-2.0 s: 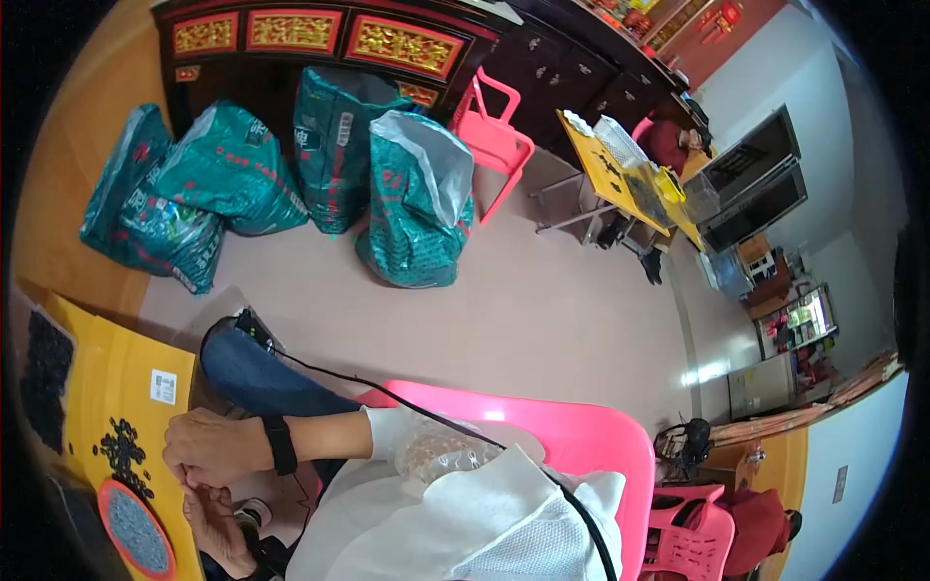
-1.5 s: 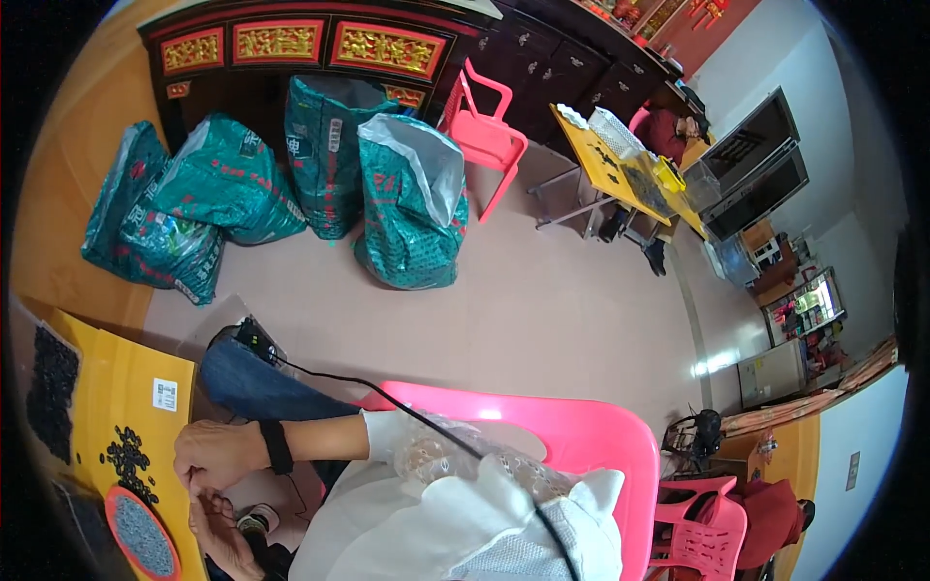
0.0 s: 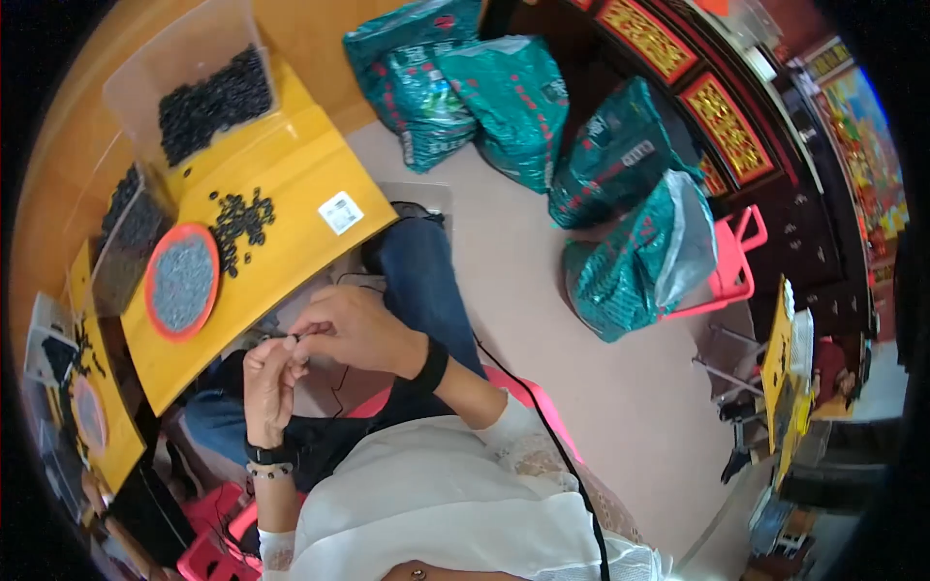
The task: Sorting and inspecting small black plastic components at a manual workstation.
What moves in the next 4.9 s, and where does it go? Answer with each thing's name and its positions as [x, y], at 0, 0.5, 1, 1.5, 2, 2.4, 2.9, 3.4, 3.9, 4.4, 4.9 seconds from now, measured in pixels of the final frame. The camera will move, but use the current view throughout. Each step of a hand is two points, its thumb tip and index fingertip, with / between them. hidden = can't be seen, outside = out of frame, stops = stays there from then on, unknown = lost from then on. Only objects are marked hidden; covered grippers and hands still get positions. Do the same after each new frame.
small black plastic buckle frame: [294, 338] [295, 321] [309, 278] [322, 258] [321, 258] [318, 259] [313, 259] [290, 266] [253, 287] [265, 292] [271, 291]
left hand: [284, 341]/[293, 348] [293, 328]/[305, 331] [248, 319]/[255, 314] [205, 304]/[201, 310] [202, 303]/[200, 305] [191, 303]/[190, 303] [182, 307]/[182, 308] [182, 301]/[185, 299] [235, 304]/[241, 300] [254, 302]/[259, 299] [262, 302]/[266, 301]
right hand: [302, 350]/[304, 334] [302, 322]/[304, 319] [312, 275]/[315, 277] [327, 256]/[330, 261] [326, 256]/[330, 261] [323, 257]/[328, 262] [319, 255]/[322, 260] [295, 263]/[296, 267] [259, 283]/[260, 285] [271, 288]/[275, 290] [278, 290]/[281, 289]

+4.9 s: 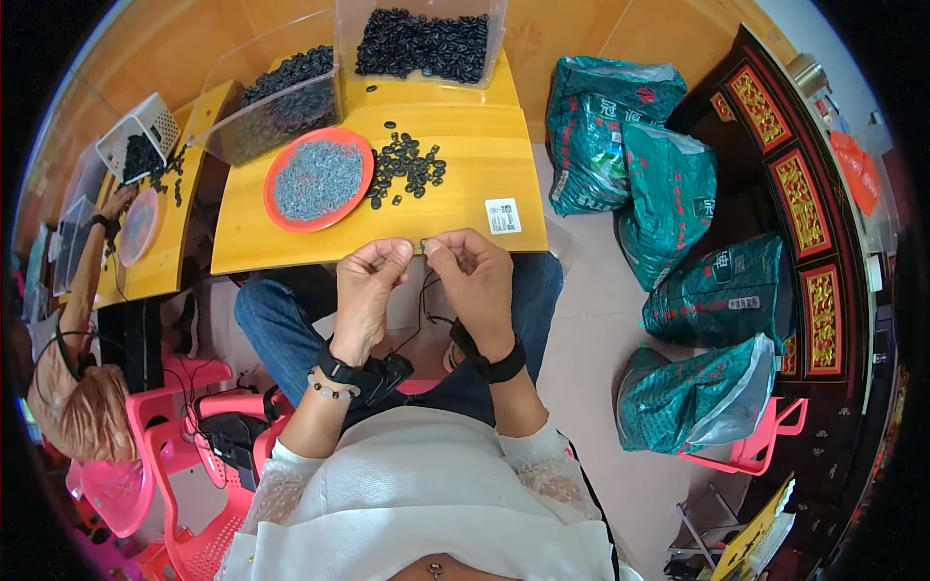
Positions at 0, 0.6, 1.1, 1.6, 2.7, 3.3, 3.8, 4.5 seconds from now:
small black plastic buckle frame: [423, 244] [432, 239] [439, 235] [437, 247] [433, 259] [442, 246] [480, 235] [488, 234]
left hand: [408, 247]/[410, 248] [416, 253]/[419, 250] [423, 234]/[433, 233] [416, 247]/[422, 242] [416, 262]/[426, 259] [406, 253]/[421, 247] [363, 209]/[360, 207] [317, 205]/[308, 210]
right hand: [431, 247]/[432, 248] [444, 254]/[440, 258] [457, 244]/[453, 249] [450, 248]/[444, 253] [446, 257]/[443, 257] [454, 248]/[449, 252] [489, 237]/[484, 239] [498, 234]/[492, 237]

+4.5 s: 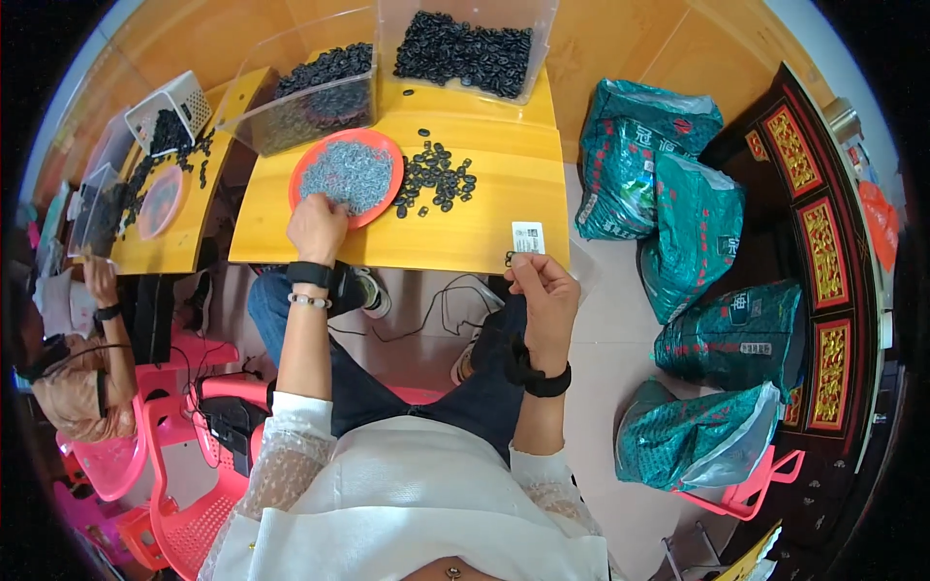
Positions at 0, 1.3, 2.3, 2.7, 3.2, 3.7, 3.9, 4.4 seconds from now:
small black plastic buckle frame: [509, 259] [434, 236] [456, 235] stops
left hand: [339, 207]/[330, 210] [340, 196]/[348, 197] [407, 228]/[420, 233] [428, 234]/[438, 234] [484, 256]/[490, 248] [537, 272]/[540, 272] [513, 263]/[520, 269] [461, 264]/[473, 271]
right hand: [519, 260]/[512, 262] [445, 237]/[440, 240] [469, 233]/[473, 235] [464, 246]/[463, 241] [498, 262]/[495, 256] [547, 277]/[545, 277] [529, 280]/[537, 277] [489, 279]/[498, 275]

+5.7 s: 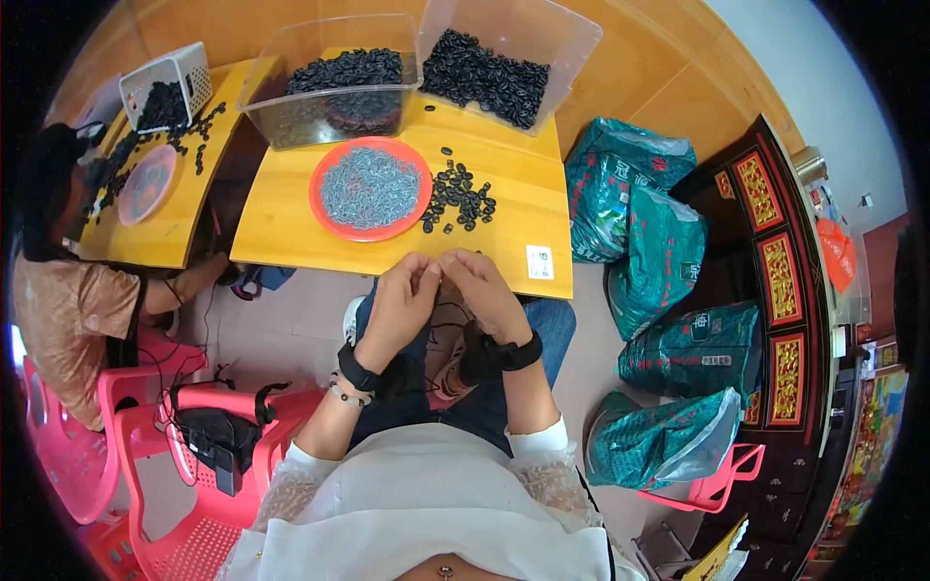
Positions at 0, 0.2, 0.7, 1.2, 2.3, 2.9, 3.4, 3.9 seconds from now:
right hand: [446, 258]/[438, 276] [441, 255]/[436, 271] [456, 263]/[459, 270] [464, 278]/[466, 269] [463, 265]/[456, 268] [458, 263]/[458, 272] [454, 267]/[454, 277] [451, 267]/[454, 279]

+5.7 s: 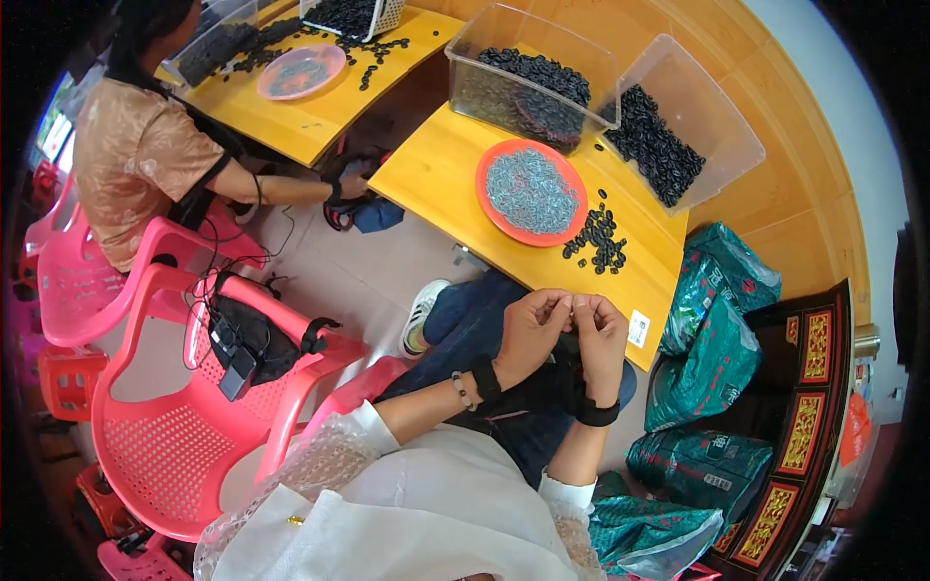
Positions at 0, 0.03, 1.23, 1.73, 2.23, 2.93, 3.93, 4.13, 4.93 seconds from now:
small black plastic buckle frame: hidden hidden hidden hidden [615, 288] [615, 288] [615, 288] [624, 307] [633, 308]
left hand: [569, 301]/[572, 302] [570, 303]/[573, 303] [578, 302]/[582, 299] [582, 299]/[587, 300] [563, 289]/[567, 291] [542, 276]/[545, 278] [567, 304]/[567, 305] [562, 295]/[561, 297] [563, 272]/[558, 269]
right hand: [578, 299]/[573, 307] [580, 300]/[574, 308] [593, 309]/[595, 310] [596, 304]/[602, 300] [593, 269]/[589, 277] [571, 189]/[575, 201] [590, 303]/[593, 297] stops

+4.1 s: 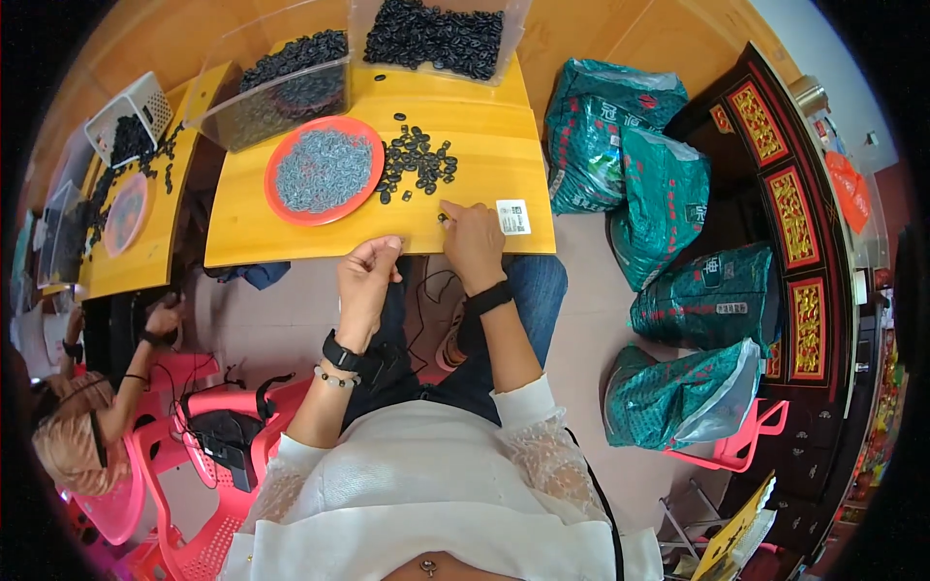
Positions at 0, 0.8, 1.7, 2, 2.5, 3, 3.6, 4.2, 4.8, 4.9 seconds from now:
small black plastic buckle frame: [442, 218] [453, 212] [456, 212] [461, 214] [467, 216] [476, 199] [491, 203] [495, 236] [498, 239] hidden
black oval plastic cap: [405, 196] [405, 196] [405, 196] [409, 194] [415, 189] [421, 185] [433, 211] [442, 227] [452, 229] [458, 235]
left hand: [397, 242]/[403, 243] [397, 217]/[394, 216] [391, 211]/[385, 200] [414, 196]/[410, 181] [423, 192]/[419, 185] [416, 185]/[422, 180] [428, 219]/[433, 202] [438, 231]/[444, 215] [445, 236]/[449, 217] [450, 239]/[455, 219]
right hand: [451, 224]/[446, 211] [446, 224]/[450, 216] [447, 224]/[453, 216] [448, 226]/[455, 218] [453, 222]/[459, 217] [455, 211]/[456, 205] [467, 215]/[465, 204] [469, 236]/[458, 223] stops

